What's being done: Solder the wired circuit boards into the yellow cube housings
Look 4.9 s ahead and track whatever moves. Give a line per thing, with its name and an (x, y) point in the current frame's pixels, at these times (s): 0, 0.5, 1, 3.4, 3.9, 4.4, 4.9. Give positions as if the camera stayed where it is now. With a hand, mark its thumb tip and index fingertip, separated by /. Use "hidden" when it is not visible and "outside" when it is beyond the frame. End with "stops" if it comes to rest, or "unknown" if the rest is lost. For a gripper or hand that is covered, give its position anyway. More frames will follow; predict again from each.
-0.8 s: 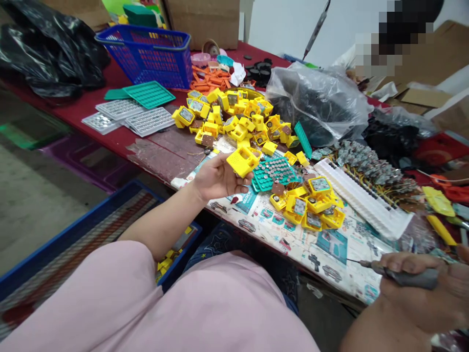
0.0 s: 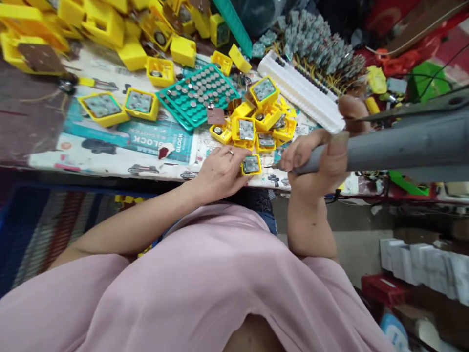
grey electric screwdriver: (385, 149) (369, 121) (369, 109) hidden hidden (360, 156) (366, 155)
yellow cube housing with grey buttons: hidden hidden hidden hidden outside (153, 76) (224, 152)
left hand: (249, 176)/(249, 154) (249, 175)/(248, 155) (249, 173)/(250, 156) (65, 61)/(11, 4) outside (80, 8)/(158, 57) (220, 157)/(229, 128)
right hand: (326, 133)/(333, 97) (295, 119)/(298, 93) (278, 122)/(278, 108) unknown

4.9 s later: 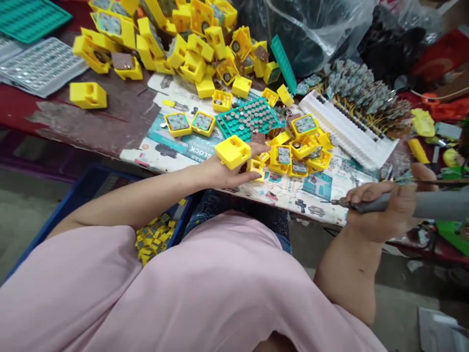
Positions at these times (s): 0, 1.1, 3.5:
yellow cube housing with grey buttons: (256, 169) (257, 180) (194, 142)
open yellow cube housing: (233, 152) (211, 169) (84, 35)
left hand: (258, 175)/(270, 151) (250, 190)/(260, 147) (150, 69)/(131, 55)

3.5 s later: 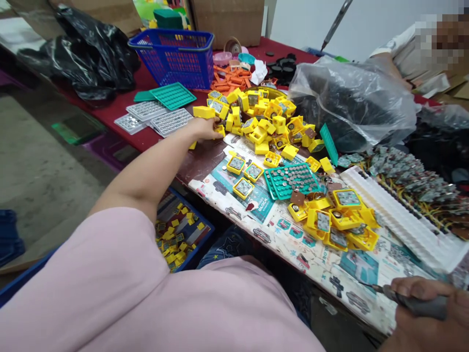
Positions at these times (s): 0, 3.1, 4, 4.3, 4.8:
open yellow cube housing: (204, 112) (283, 200) (236, 138) (226, 120) (210, 113)
left hand: (231, 132)/(221, 122) (284, 190)/(288, 202) (253, 171)/(251, 153) (246, 151)/(243, 129) (235, 130)/(222, 112)

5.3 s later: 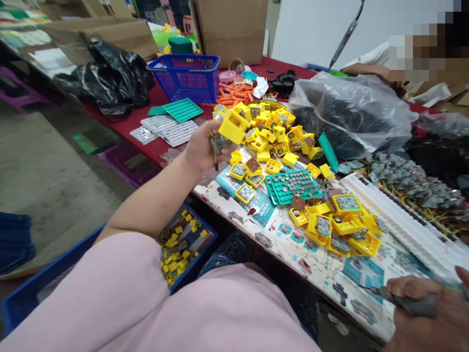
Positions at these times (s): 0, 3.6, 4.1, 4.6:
grey electric screwdriver: hidden hidden (445, 343) (456, 339)
open yellow cube housing: (234, 126) (233, 196) (247, 208) (277, 222)
left hand: (224, 118)/(238, 128) (251, 210)/(268, 206) (255, 213)/(271, 204) (264, 214)/(273, 208)

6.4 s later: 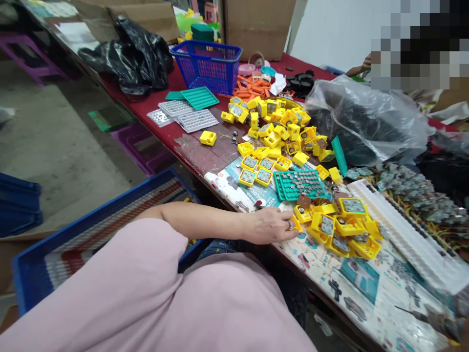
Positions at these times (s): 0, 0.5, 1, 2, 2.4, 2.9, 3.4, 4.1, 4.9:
open yellow cube housing: (296, 224) (309, 244) (320, 244) stops
left hand: (285, 231)/(292, 231) (303, 250)/(309, 253) (317, 254)/(328, 252) outside outside outside outside outside outside

